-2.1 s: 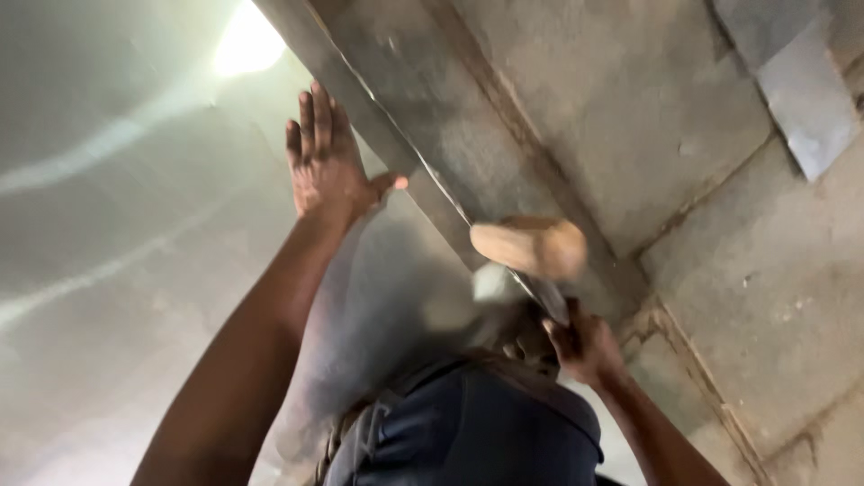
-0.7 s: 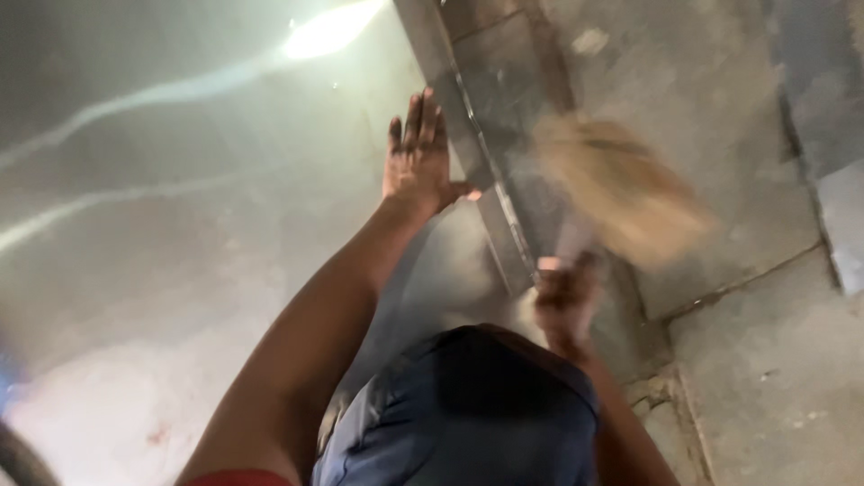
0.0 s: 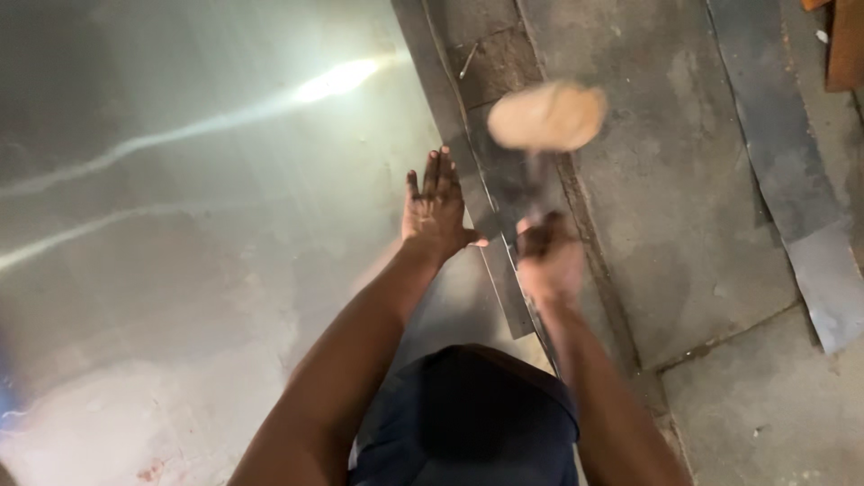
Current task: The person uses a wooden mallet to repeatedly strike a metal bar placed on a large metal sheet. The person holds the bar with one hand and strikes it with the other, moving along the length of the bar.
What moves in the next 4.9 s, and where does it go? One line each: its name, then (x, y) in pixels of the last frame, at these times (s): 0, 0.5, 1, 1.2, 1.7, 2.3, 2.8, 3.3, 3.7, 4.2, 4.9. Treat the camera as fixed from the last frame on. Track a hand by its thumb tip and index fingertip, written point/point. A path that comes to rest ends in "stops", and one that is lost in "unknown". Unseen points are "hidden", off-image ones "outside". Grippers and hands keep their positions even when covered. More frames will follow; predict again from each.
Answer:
wooden mallet: (544, 130) (550, 88) outside (499, 7) outside (529, 208) (591, 366) (620, 348) (657, 343) (679, 391) (690, 273)
long flat metal bar: (459, 155) (458, 149) (459, 156) (462, 157) (460, 154) (453, 143) (443, 147) (447, 131) (423, 145) (415, 184) (401, 168)
left hand: (482, 247)/(449, 161) (474, 226)/(436, 127) (469, 217)/(430, 119) (468, 216)/(429, 119) (469, 218)/(434, 121) (467, 216)/(430, 108) (455, 213)/(417, 102) (526, 212)/(527, 140) (510, 366)/(552, 318) (500, 325)/(511, 272) (468, 325)/(453, 272)
right hand: (525, 228)/(537, 231) (508, 180)/(523, 174) (516, 125)/(522, 136) (496, 113)/(506, 120) (473, 73)/(493, 80) (526, 273)/(543, 272) (564, 417)/(571, 405) (582, 411)/(594, 418) (608, 397)/(601, 414) (684, 475)/outside (669, 353)/(684, 354)

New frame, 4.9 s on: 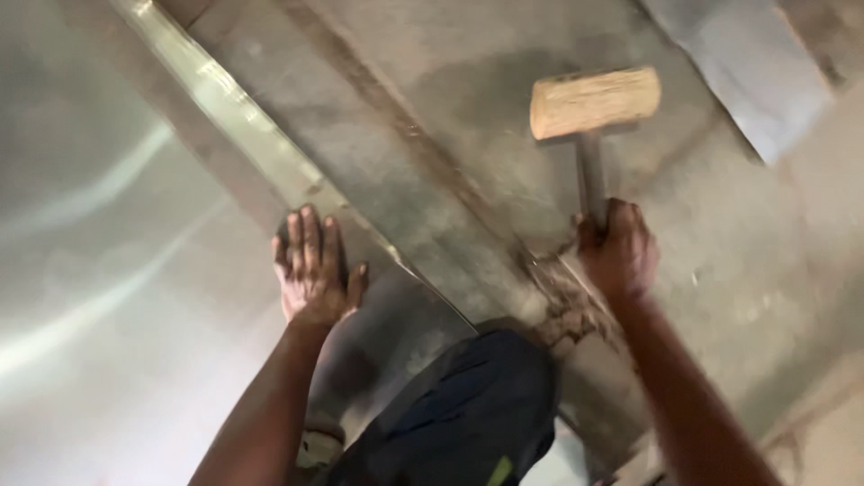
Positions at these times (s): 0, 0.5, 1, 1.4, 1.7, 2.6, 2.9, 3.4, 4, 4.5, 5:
wooden mallet: (591, 117) (573, 125) (537, 71) (534, 88) (537, 221) (536, 235) (536, 233) (549, 258) (690, 390) (641, 371) (749, 373)
long flat metal bar: (196, 132) (174, 98) (228, 169) (298, 258) (333, 287) (451, 329) (471, 327) (482, 326) (508, 366) (491, 347) (490, 342)
left hand: (362, 266)/(325, 219) (354, 255)/(330, 218) (364, 295)/(334, 264) (414, 345)/(375, 330) (420, 346)/(386, 330) (495, 368)/(429, 349) (525, 365)/(460, 349) (496, 366)/(443, 310) (540, 425)/(496, 361) (541, 417)/(497, 359) (522, 388)/(463, 332)
right hand: (586, 218)/(606, 213) (539, 200)/(568, 173) (527, 175)/(557, 149) (543, 188)/(573, 154) (571, 292)/(591, 264) (574, 302)/(591, 267) (575, 300)/(592, 266) (585, 329)/(598, 295) (643, 482)/(644, 476) (632, 462)/(625, 454) (637, 442)/(636, 431)

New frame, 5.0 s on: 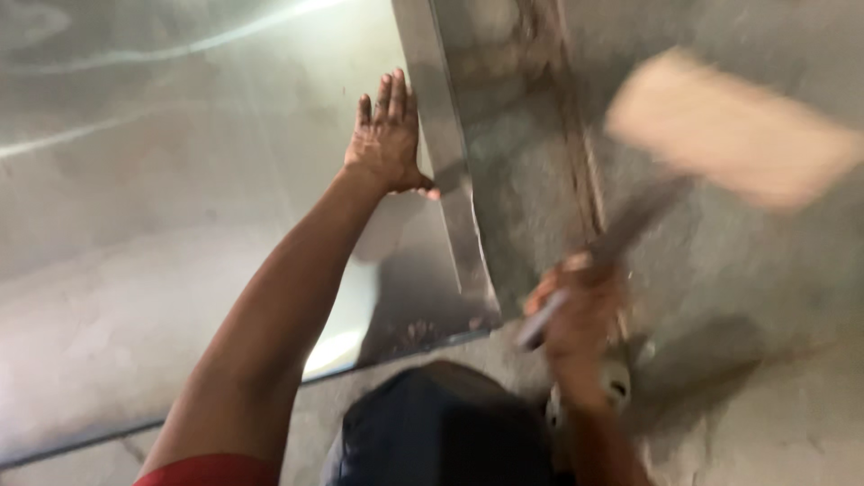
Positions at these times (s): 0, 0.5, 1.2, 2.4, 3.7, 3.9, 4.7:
wooden mallet: (718, 146) (504, 92) outside outside outside outside (510, 7)
long flat metal bar: (436, 115) (429, 97) (428, 84) (429, 84) (431, 76) (431, 78) (434, 97)
left hand: (443, 206)/(413, 89) (435, 192)/(411, 83) (419, 154)/(393, 45) (404, 104)/outside (409, 98)/outside (408, 95)/outside (428, 158)/(402, 50)
right hand: (553, 266)/(556, 265) (491, 202)/(494, 207) (473, 112)/(481, 102) (456, 10)/(471, 6) (480, 31)/(499, 20) (486, 63)/(496, 66) (491, 158)/(498, 162)

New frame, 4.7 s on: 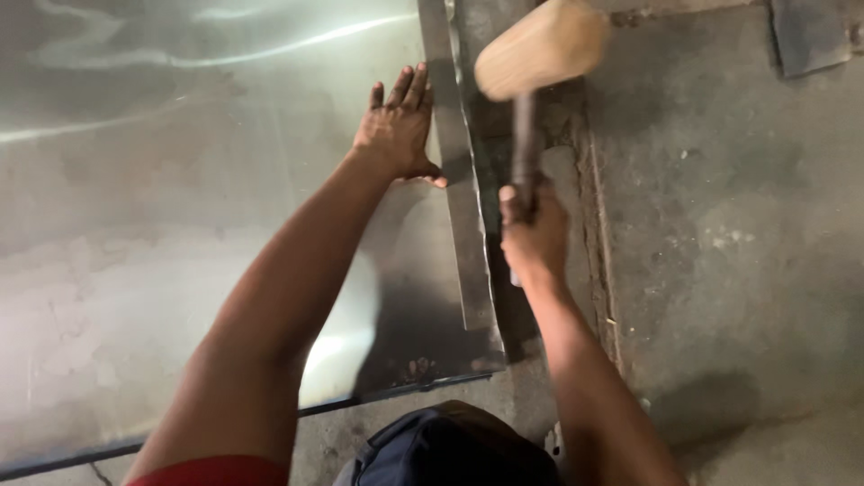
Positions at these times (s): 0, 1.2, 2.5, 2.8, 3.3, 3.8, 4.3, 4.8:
wooden mallet: (537, 62) (547, 247) (569, 380) (550, 387) (544, 389) (547, 356) (614, 300) (601, 298)
long flat metal bar: (452, 135) (459, 185) (463, 212) (464, 223) (463, 214) (461, 223) (449, 201) (391, 176)
left hand: (440, 193)/(426, 86) (459, 272)/(439, 163) (459, 291)/(440, 188) (462, 292)/(441, 187) (462, 290)/(443, 184) (475, 334)/(447, 241) (517, 331)/(548, 271) (470, 323)/(491, 263)
right hand: (504, 201)/(510, 206) (513, 353)/(525, 345) (520, 467)/(540, 453) (507, 471)/(530, 464) (504, 461)/(526, 451) (506, 434)/(521, 428) (576, 383)/(560, 373) (561, 373)/(544, 373)

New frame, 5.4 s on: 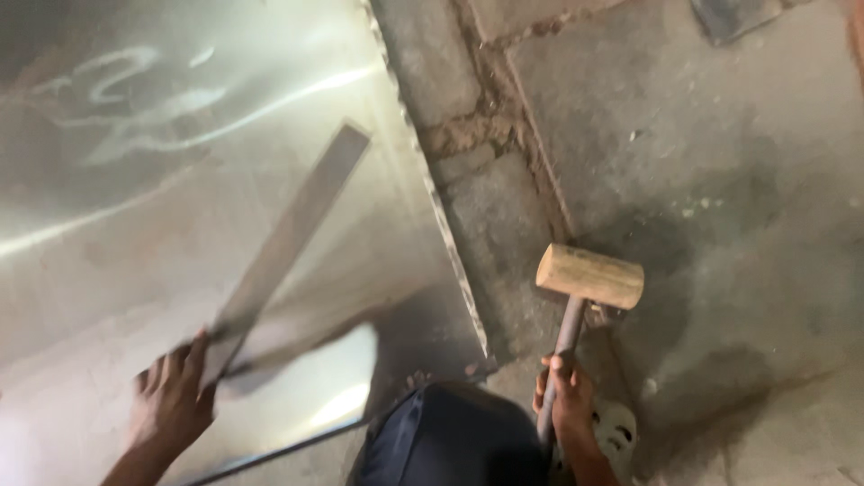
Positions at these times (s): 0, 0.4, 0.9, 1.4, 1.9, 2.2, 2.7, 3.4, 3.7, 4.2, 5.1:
wooden mallet: (586, 286) (566, 135) (538, 218) (543, 177) outside outside outside outside outside outside outside
long flat metal bar: (277, 263) (308, 311) (308, 311) (308, 311) (308, 311) (303, 327) (321, 413) (328, 407) (321, 411) (323, 405) (337, 408)
left hand: (214, 377)/(201, 319) (358, 148)/(334, 107) (355, 174)/(329, 133) (358, 165)/(334, 120) (394, 144)/(380, 96) (276, 363)/(326, 303) (299, 428)/(383, 401) (281, 413)/(378, 384) (236, 434)/(341, 399) (198, 448)/(305, 410) (231, 432)/(332, 396)
right hand: (555, 356)/(545, 359) (543, 219)/(547, 234) (510, 271)/(516, 282) (519, 234)/(522, 246) outside outside outside outside outside outside outside

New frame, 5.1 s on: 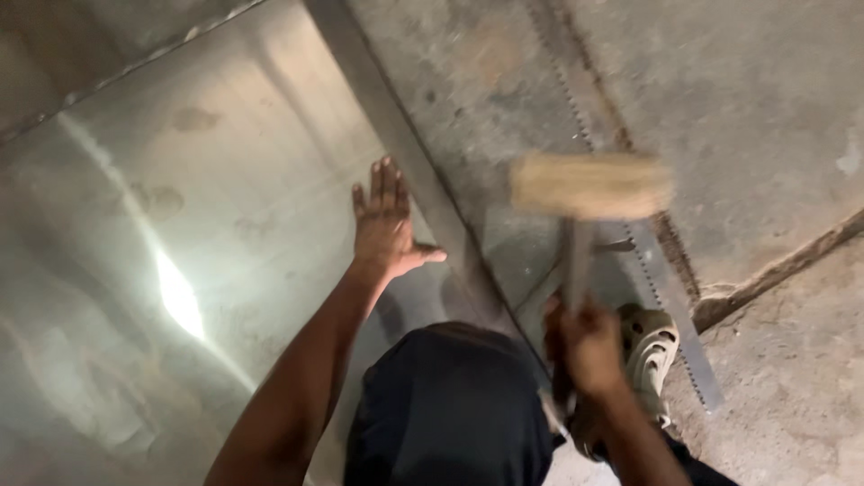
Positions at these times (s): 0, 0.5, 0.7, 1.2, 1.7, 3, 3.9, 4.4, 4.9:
wooden mallet: (586, 200) (667, 84) (497, 114) outside outside (491, 37) outside outside (494, 141)
long flat metal bar: (412, 169) (419, 168) (413, 157) (416, 161) (417, 163) (420, 161) (426, 173) (422, 163) (435, 189)
left hand: (442, 261)/(394, 173) (431, 237)/(384, 146) (421, 221)/(375, 129) (409, 191)/(357, 100) (407, 189)/(353, 93) (411, 189)/(362, 92) (405, 192)/(372, 116) (410, 193)/(368, 116) (410, 194)/(357, 94)
right hand: (551, 310)/(550, 313) (552, 216)/(558, 226) (493, 218)/(502, 225) (507, 112)/(509, 112) (452, 79)/(451, 81) (448, 158)/(462, 142) (404, 65)/(416, 60) (443, 101)/(460, 115) (494, 242)/(510, 245)

